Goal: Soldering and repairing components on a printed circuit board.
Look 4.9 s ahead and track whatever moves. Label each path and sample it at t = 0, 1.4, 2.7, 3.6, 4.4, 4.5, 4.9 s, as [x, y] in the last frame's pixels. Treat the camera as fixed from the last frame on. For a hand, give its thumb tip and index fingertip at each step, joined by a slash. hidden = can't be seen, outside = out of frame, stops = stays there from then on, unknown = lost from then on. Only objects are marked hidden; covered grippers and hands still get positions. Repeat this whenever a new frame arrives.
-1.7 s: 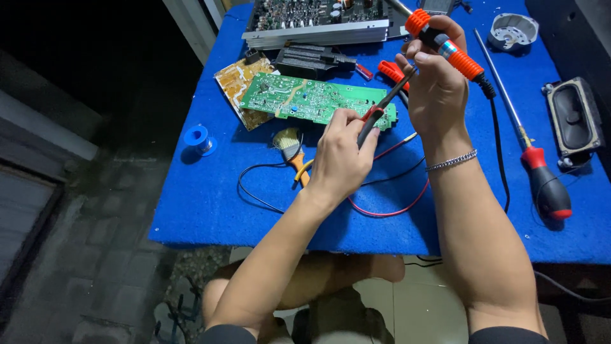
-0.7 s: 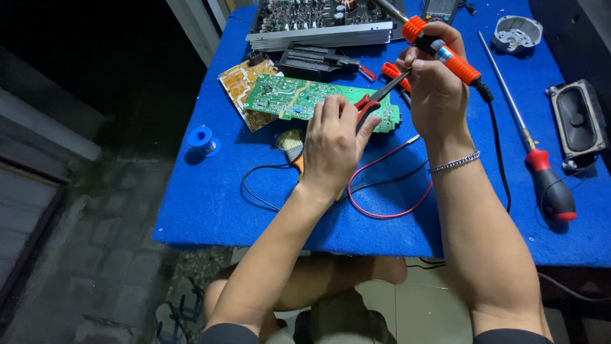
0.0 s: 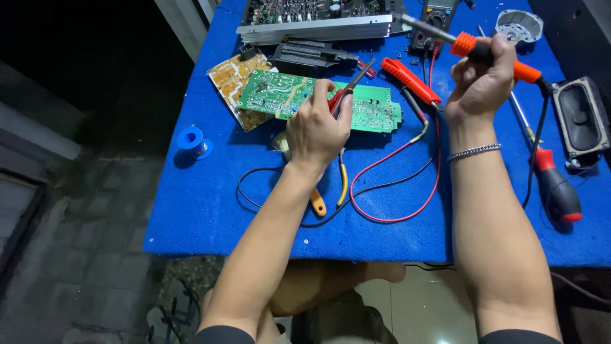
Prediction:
orange soldering iron: [479, 52] [451, 67] [541, 58] [449, 63] stops
red-handled needle-nose pliers: [344, 93] [338, 98] [336, 95] [329, 96] stops
left hand: [345, 95]/[333, 88] [337, 103]/[330, 100] [338, 100]/[329, 94] [333, 100]/[321, 93] stops
right hand: [505, 41]/[482, 48] [472, 51]/[458, 64] [565, 55]/[540, 51] [474, 43]/[448, 60] stops

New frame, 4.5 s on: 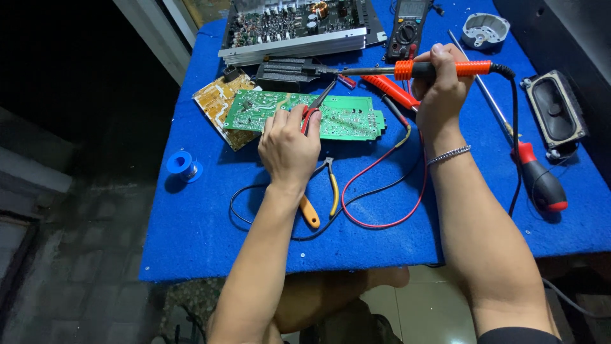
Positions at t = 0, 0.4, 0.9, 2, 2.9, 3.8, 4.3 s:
orange soldering iron: [420, 70] [420, 70] [421, 69] [493, 67] [485, 75] stops
red-handled needle-nose pliers: [312, 110] [312, 110] [313, 111] [318, 103] [321, 97] [325, 103] [323, 119]
left hand: [316, 114]/[303, 107] [315, 114]/[303, 106] [316, 115]/[304, 107] [319, 107]/[313, 108] [311, 115]/[313, 112] [312, 106]/[316, 111] [306, 114]/[320, 114]
right hand: [442, 49]/[423, 66] [441, 49]/[422, 65] [440, 48]/[422, 66] [517, 64]/[480, 59] [308, 107]/[300, 98] [323, 113]/[327, 111] [334, 133]/[330, 94]

